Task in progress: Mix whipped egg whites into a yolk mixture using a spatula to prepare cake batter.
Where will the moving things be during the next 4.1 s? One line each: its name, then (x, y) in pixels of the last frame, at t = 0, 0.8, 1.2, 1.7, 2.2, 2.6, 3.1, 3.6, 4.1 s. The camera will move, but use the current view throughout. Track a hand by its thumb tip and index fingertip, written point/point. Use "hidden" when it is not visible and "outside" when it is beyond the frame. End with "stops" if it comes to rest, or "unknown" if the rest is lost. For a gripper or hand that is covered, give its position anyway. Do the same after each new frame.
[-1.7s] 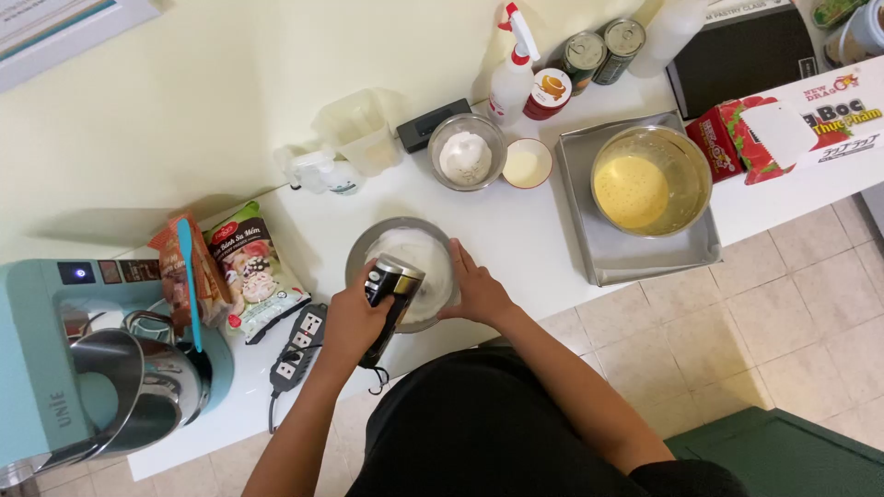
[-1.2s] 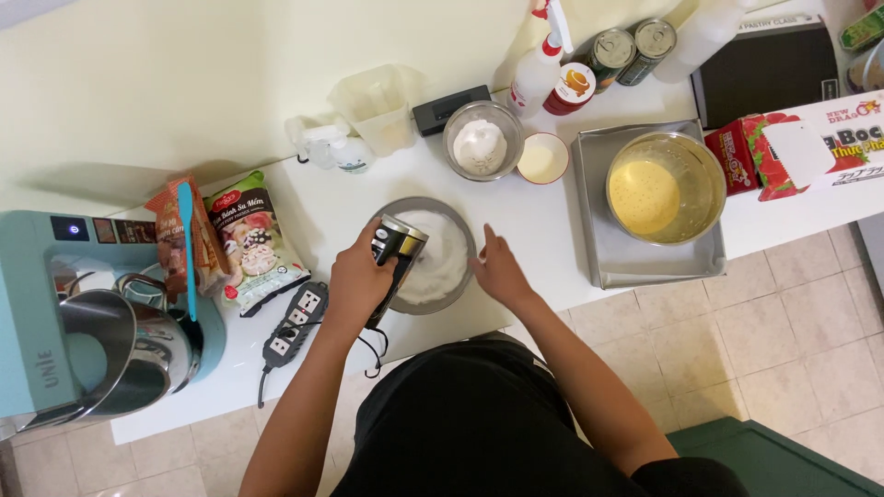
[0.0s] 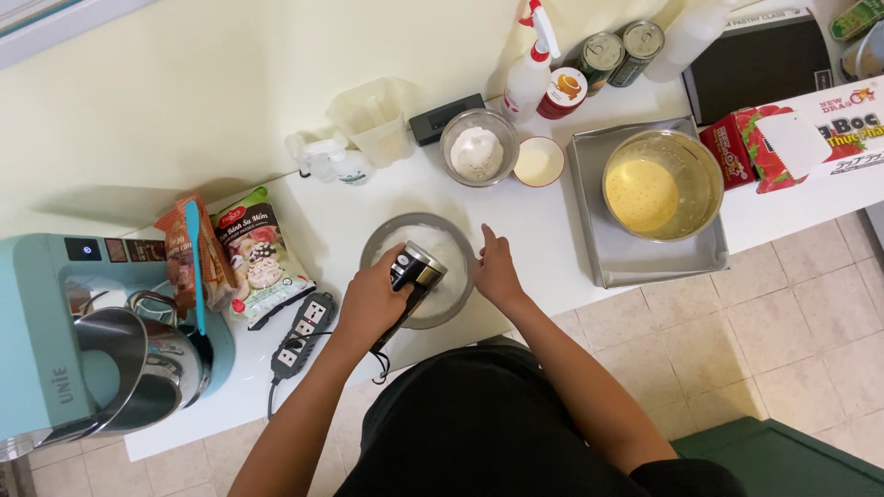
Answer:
electric hand mixer: (412, 277) (411, 279) (416, 278) (405, 292) (399, 280) (395, 271) (411, 266) (395, 267) (400, 266)
left hand: (410, 288)/(401, 246) (408, 293)/(397, 249) (416, 294)/(403, 248) (403, 306)/(391, 261) (400, 276)/(381, 252) (380, 264)/(374, 247) (394, 251)/(396, 239) (370, 248)/(374, 233) (376, 249)/(378, 233)
right hand: (477, 260)/(487, 228) (454, 272)/(472, 243) (479, 261)/(485, 228) (466, 274)/(465, 242) (470, 281)/(465, 250) (471, 290)/(474, 257) (470, 288)/(473, 255) (475, 289)/(475, 256) (450, 302)/(480, 242)

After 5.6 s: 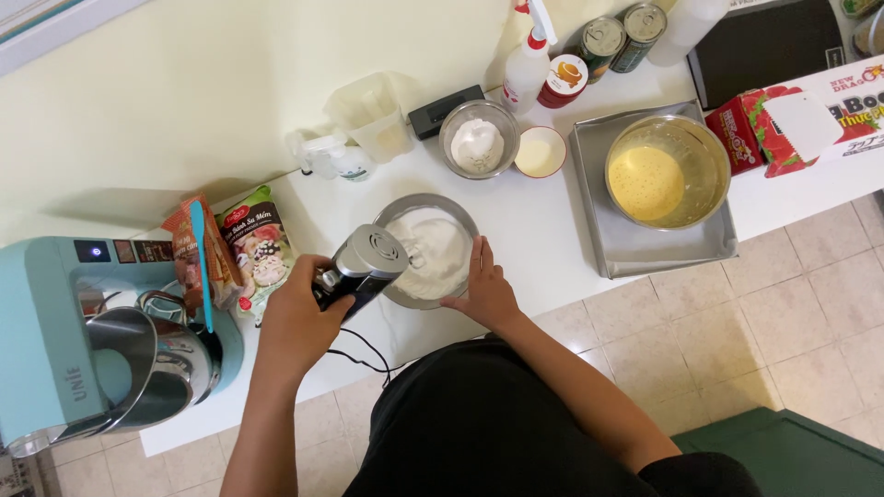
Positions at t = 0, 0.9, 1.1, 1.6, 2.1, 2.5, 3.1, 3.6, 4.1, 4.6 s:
electric hand mixer: (362, 269) (342, 295) (344, 305) (307, 345) (322, 331) (326, 333) (327, 337) (315, 333) (318, 333) (312, 352)
steel bowl of whipped egg whites: (424, 251) (421, 247) (419, 256) (449, 241) (408, 254) (410, 255) (411, 260) (411, 262) (412, 258) (450, 243)
left hand: (350, 302)/(331, 267) (341, 328)/(321, 305) (338, 339)/(323, 316) (329, 377)/(303, 351) (344, 356)/(321, 336) (333, 359)/(317, 341) (326, 362)/(312, 343) (328, 362)/(314, 344) (328, 363)/(306, 345) (336, 374)/(308, 354)
right hand: (439, 300)/(479, 240) (473, 263)/(467, 230) (472, 262)/(460, 236) (502, 269)/(507, 239) (464, 266)/(465, 234) (467, 261)/(465, 244) (465, 264)/(464, 235) (468, 265)/(465, 233) (469, 262)/(467, 231) (500, 264)/(508, 237)

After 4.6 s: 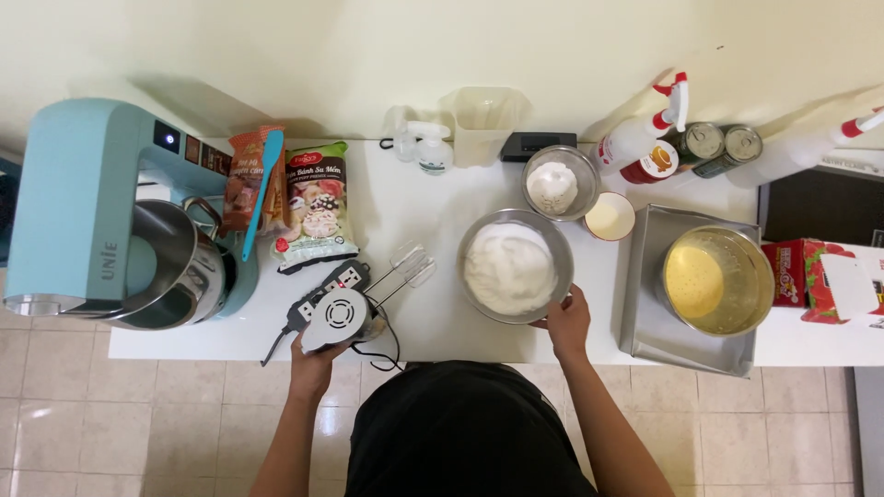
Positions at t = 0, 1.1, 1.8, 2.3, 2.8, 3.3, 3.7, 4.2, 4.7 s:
steel bowl of whipped egg whites: (515, 266) (523, 289) (522, 290) (534, 290) (532, 266) (546, 251) (567, 242) (582, 247) (591, 244)
steel bowl of yolk mixture: (717, 280) (717, 280) (717, 280) (729, 284) (661, 318) (587, 310) stops
blue silicone spatula: (262, 191) (266, 178) (434, 286) (464, 287) (445, 272) (457, 254) (498, 231) (573, 195) (602, 247)
left hand: (351, 346)/(331, 317) (261, 229)/(247, 193) (431, 312)/(420, 335) (482, 320)/(483, 330) (470, 310)/(475, 305) (480, 293)/(485, 291) (496, 274)/(490, 270) (563, 201)/(560, 203) (581, 233)/(580, 245)
right hand: (552, 303)/(564, 281) (552, 329)/(568, 316) (709, 328)/(699, 334) (734, 335)/(736, 328) (677, 354)/(673, 342) (581, 308)/(607, 290) (625, 276)/(624, 259) (667, 253)/(651, 224) (682, 254)/(669, 217)

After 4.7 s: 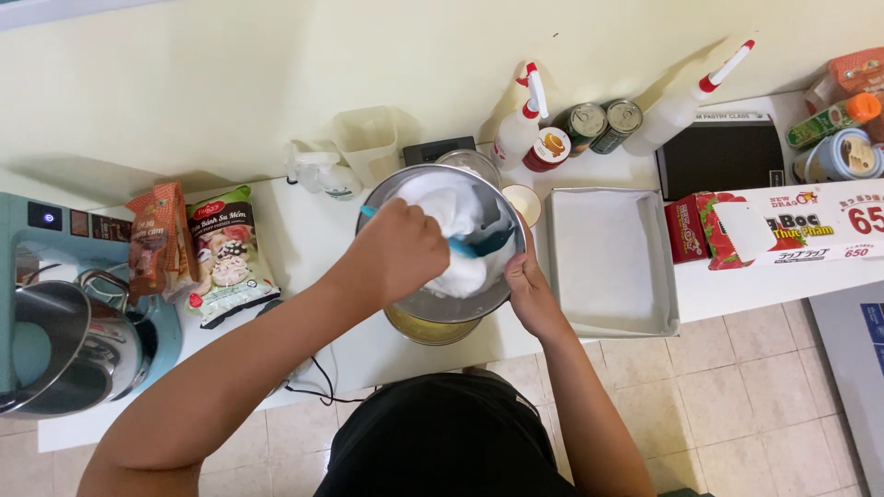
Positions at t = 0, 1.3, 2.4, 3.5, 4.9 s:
steel bowl of whipped egg whites: (442, 244) (456, 257) (473, 264) (518, 226) (471, 240)
blue silicone spatula: (453, 244) (453, 309) (432, 292) (419, 272) (440, 307)
left hand: (419, 236)/(420, 248) (423, 323)/(415, 326) (390, 312)/(405, 309) (396, 294)/(400, 278) (426, 322)/(426, 318)
right hand: (514, 237)/(511, 204) (538, 253)/(528, 235) (549, 241)/(534, 209) (599, 253)/(593, 235) (536, 257)/(539, 219)

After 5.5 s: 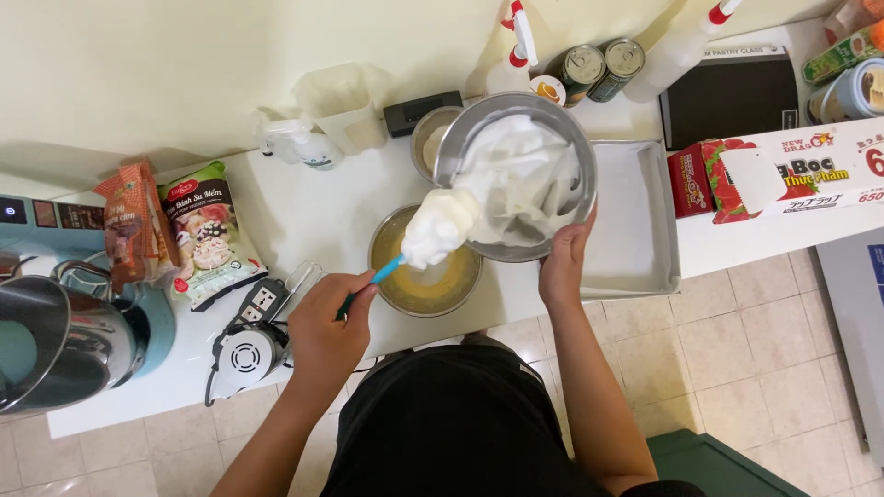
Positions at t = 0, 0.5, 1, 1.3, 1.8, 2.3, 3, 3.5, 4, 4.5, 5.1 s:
steel bowl of whipped egg whites: (515, 177) (532, 187) (460, 211) (458, 221) (447, 220) (450, 183) (628, 201) (621, 201) stops
blue silicone spatula: (395, 264) (396, 266) (439, 203) (455, 214) (422, 250) (420, 289) (394, 265) (401, 236) (406, 280) (409, 295) (396, 291)
left hand: (375, 283)/(376, 276) (361, 287)/(371, 284) (444, 211)/(444, 228) (458, 229)/(451, 237) (376, 269)/(388, 266) (399, 308)/(397, 301) (368, 301)/(370, 285) (371, 252)/(380, 249) (396, 297)/(396, 291) (395, 312)/(396, 302) (384, 292)/(377, 301)
right hand: (585, 223)/(597, 200) (605, 232)/(618, 204) (545, 234)/(541, 184) (546, 238)/(537, 181) (526, 227)/(514, 167) (513, 200)/(517, 159) (671, 239)/(655, 237) (583, 238)/(578, 224) (475, 263)/(471, 234) (471, 262)/(471, 230) (443, 308)/(468, 228)

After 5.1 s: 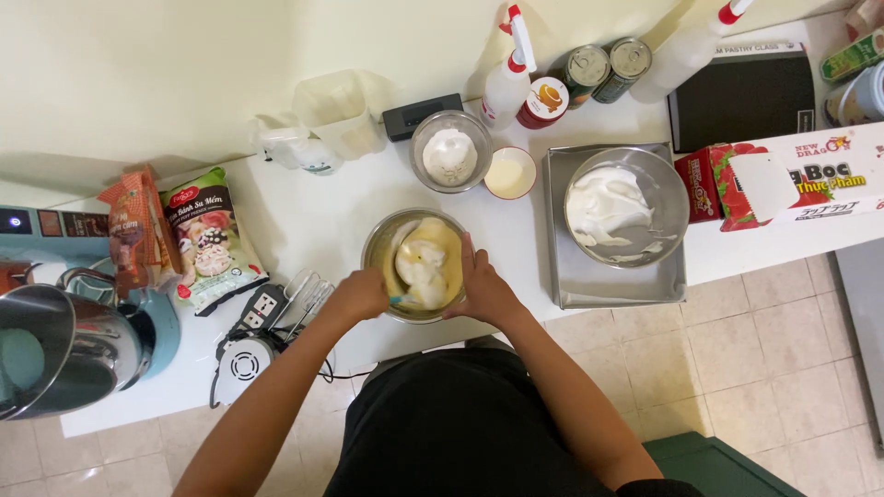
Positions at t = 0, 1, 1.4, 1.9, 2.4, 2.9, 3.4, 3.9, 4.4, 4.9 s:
blue silicone spatula: (395, 298) (404, 264) (432, 241) (397, 270) (401, 224) (404, 268) (398, 300) (411, 289) (416, 286) (429, 244)
left hand: (383, 300)/(376, 308) (390, 281)/(391, 273) (424, 245)/(427, 248) (388, 284)/(386, 276) (404, 215)/(402, 226) (397, 283)/(394, 280) (384, 304)/(382, 312) (415, 283)/(414, 291) (412, 289)/(410, 289) (431, 240)/(433, 247)

